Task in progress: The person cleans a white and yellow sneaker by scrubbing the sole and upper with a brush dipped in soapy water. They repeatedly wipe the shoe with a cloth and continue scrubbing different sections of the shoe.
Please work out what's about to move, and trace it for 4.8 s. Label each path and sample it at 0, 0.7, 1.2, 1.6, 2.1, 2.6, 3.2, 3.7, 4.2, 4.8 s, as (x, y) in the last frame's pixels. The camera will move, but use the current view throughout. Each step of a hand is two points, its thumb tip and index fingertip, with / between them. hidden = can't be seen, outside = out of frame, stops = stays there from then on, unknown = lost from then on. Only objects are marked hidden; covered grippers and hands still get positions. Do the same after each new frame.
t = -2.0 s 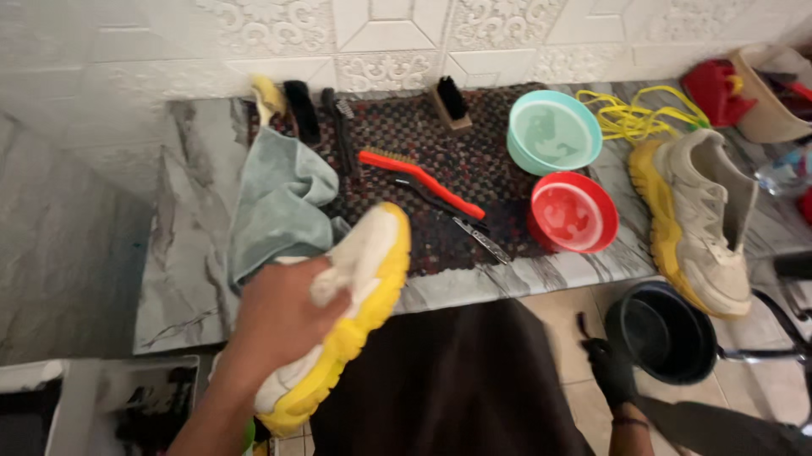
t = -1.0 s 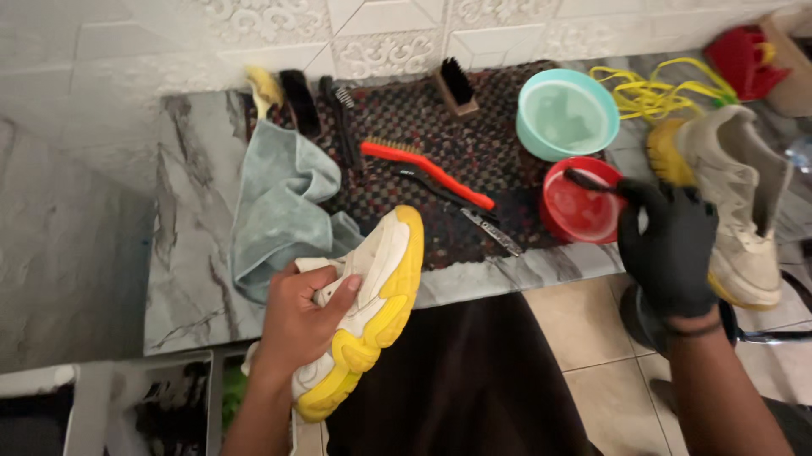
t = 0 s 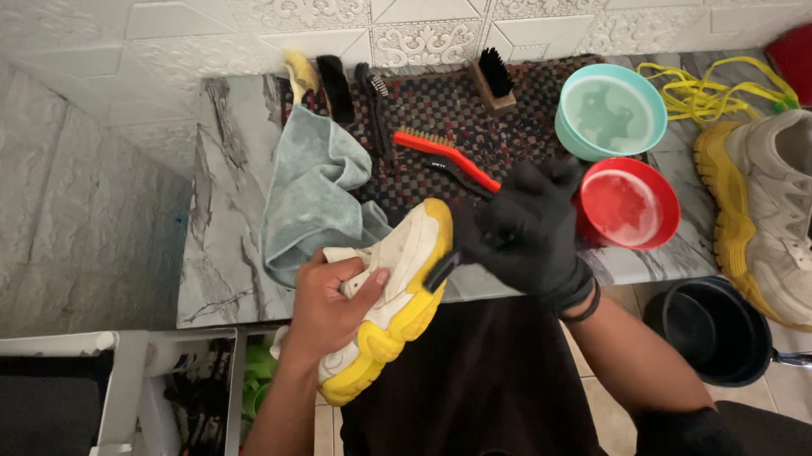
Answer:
small black toothbrush: (449, 263) (460, 213) (432, 241) (450, 203) (454, 222) (448, 227) (438, 267) (453, 239) (451, 257) (454, 245)
left hand: (383, 276)/(348, 311) (364, 255)/(340, 297) (366, 257)/(346, 299) (370, 258)/(350, 297) (379, 260)/(356, 304) (381, 259)/(358, 304) (380, 259)/(358, 303) (391, 262)/(364, 299) stops
right hand: (472, 206)/(496, 225) (472, 189)/(495, 194) (449, 198)/(477, 229) (480, 176)/(502, 193) (475, 178)/(501, 213) (457, 180)/(494, 199) (438, 219)/(474, 245) (454, 207)/(487, 221) (451, 221)/(473, 230) (468, 201)/(486, 224)

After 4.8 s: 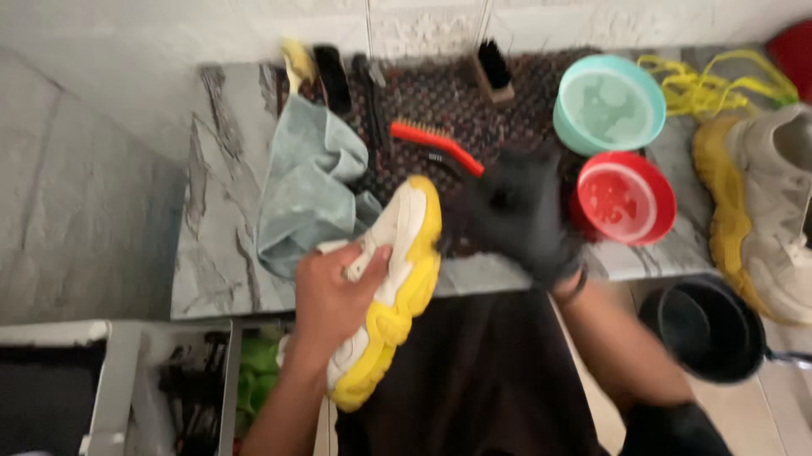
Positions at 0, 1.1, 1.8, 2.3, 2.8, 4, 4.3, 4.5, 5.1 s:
white and yellow sneaker: (383, 294) (384, 296) (382, 296) (387, 303) (394, 301) (391, 302) (391, 301) (392, 301) (395, 307)
small black toothbrush: (449, 237) (439, 244) (444, 229) (637, 115) (644, 173) (457, 237) (454, 247) (466, 207) (466, 225)
left hand: (383, 255)/(357, 292) (381, 252)/(363, 291) (377, 253)/(357, 294) (387, 263)/(360, 299) (398, 270)/(361, 303) (402, 272)/(362, 306) (403, 272)/(363, 307) (398, 271)/(362, 307) (402, 278)/(371, 311)
right hand: (464, 192)/(482, 215) (449, 202)/(478, 223) (468, 192)/(490, 219) (665, 152)/(658, 131) (684, 211)/(676, 182) (467, 184)/(498, 189) (454, 199)/(491, 220) (474, 168)/(507, 182) (486, 179)/(516, 201)

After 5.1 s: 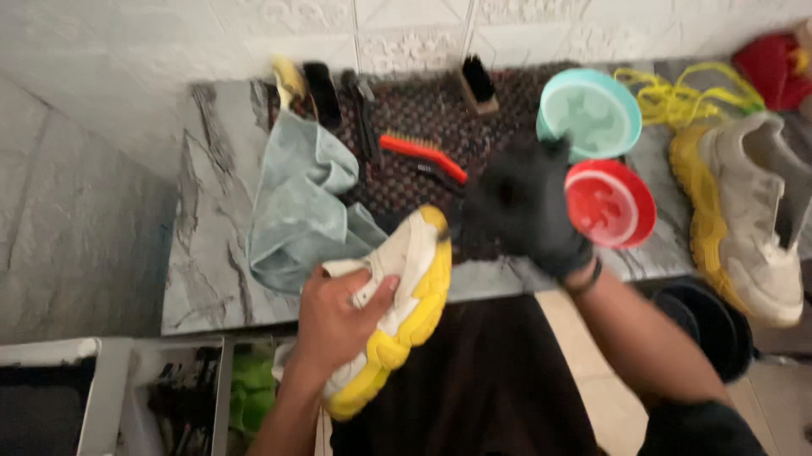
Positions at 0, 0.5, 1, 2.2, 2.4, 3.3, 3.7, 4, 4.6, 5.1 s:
small black toothbrush: (453, 231) (456, 214) (467, 192) (580, 125) (588, 141) (598, 205) (519, 227) (460, 239) (448, 232) (470, 197)
left hand: (393, 285)/(362, 318) (397, 286)/(351, 320) (397, 292)/(348, 322) (393, 285)/(347, 319) (394, 284)/(350, 320) (393, 280)/(348, 315) (403, 300)/(353, 327) stops
right hand: (471, 186)/(501, 207) (475, 179)/(505, 199) (505, 161)/(518, 181) (613, 152)/(610, 132) (624, 169)/(611, 149) (632, 226)/(620, 206) (545, 199)/(572, 228) (475, 190)/(508, 217) (445, 186)/(481, 213) (490, 161)/(517, 187)

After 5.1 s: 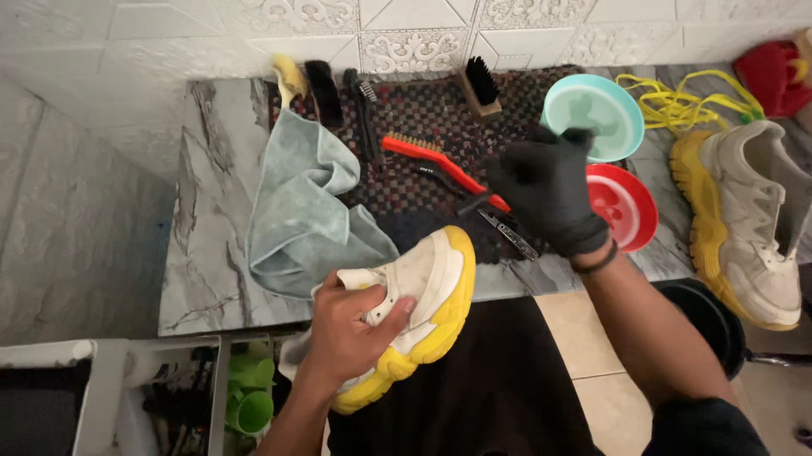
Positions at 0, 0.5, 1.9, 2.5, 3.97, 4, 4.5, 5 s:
white and yellow sneaker: (400, 319) (401, 317) (397, 316) (377, 315) (397, 313) (397, 310) (405, 310) (411, 313)
small black toothbrush: (475, 203) (474, 267) (492, 205) (465, 200) (470, 236) (471, 229) (459, 261) (462, 264)
left hand: (410, 305)/(359, 334) (408, 302)/(367, 331) (399, 292)/(359, 326) (365, 295)/(325, 321) (398, 285)/(357, 323) (398, 284)/(358, 322) (410, 282)/(372, 323) (417, 285)/(383, 324)
right hand: (496, 166)/(523, 194) (478, 232)/(502, 258) (498, 178)/(514, 207) (472, 181)/(484, 204) (489, 179)/(517, 201) (492, 174)/(521, 197) (462, 232)/(479, 229) (466, 249)/(483, 237)

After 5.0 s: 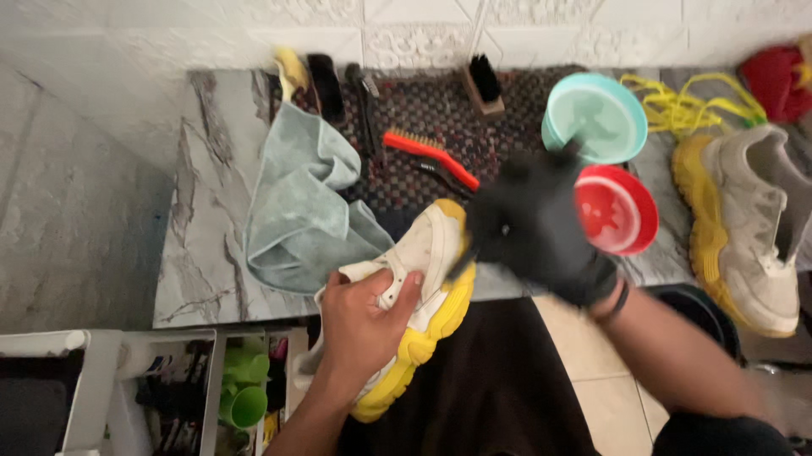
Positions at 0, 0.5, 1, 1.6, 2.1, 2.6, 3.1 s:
white and yellow sneaker: (410, 310) (409, 308) (409, 308) (408, 308) (407, 307) (402, 309) (266, 328)
small black toothbrush: (463, 262) (475, 228) (459, 269) (461, 268) (447, 299) (452, 171) hidden
left hand: (417, 283)/(382, 321) (419, 279)/(386, 319) (416, 278)/(380, 318) (417, 278)/(383, 316) (420, 276)/(388, 315) (401, 285)/(359, 328) (275, 334)/(257, 374)
right hand: (467, 247)/(484, 235) (491, 184)/(520, 197) (488, 233)/(479, 241) (480, 244)/(482, 245) (442, 258)/(473, 272) (484, 138)/(516, 170) (366, 213)/(367, 179)

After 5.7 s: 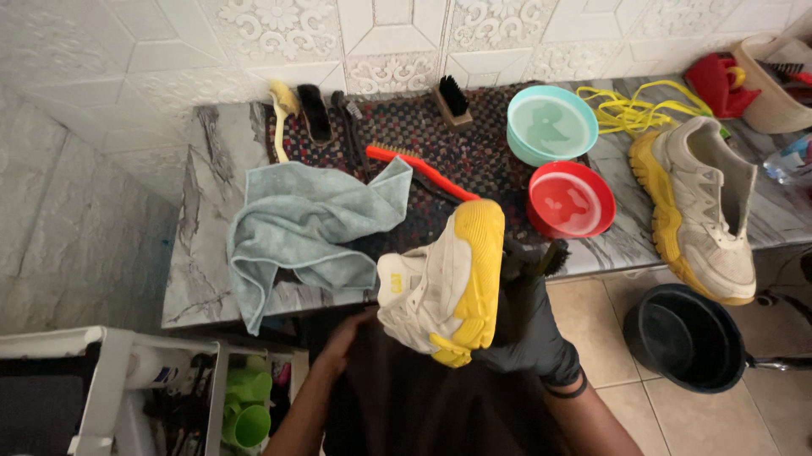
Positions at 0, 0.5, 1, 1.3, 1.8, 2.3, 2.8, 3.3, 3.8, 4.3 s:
white and yellow sneaker: (444, 285) (434, 295) (401, 298) (397, 258) (372, 217) (388, 278) (401, 280) (395, 282) (401, 287) (404, 292)
small black toothbrush: (548, 260) (541, 264) (496, 255) (486, 207) (525, 154) (561, 136) (575, 161) (567, 201) (479, 202) (460, 228)
left hand: (368, 323)/(377, 323) (262, 322)/(263, 313) (359, 404)/(326, 314) (425, 361)/(363, 221) (399, 287)/(353, 184) (430, 317)/(408, 219) (424, 336)/(418, 244) (417, 337)/(407, 246) (416, 347)/(416, 254) (417, 346)/(418, 264)
right hand: (498, 322)/(480, 252) (537, 264)/(502, 259) (434, 370)/(463, 257) (422, 325)/(442, 225) (551, 188)/(536, 162) (593, 166)/(583, 143) (610, 191)/(597, 166) (608, 224)/(594, 201) (488, 190)/(516, 213) (467, 179)/(493, 197)

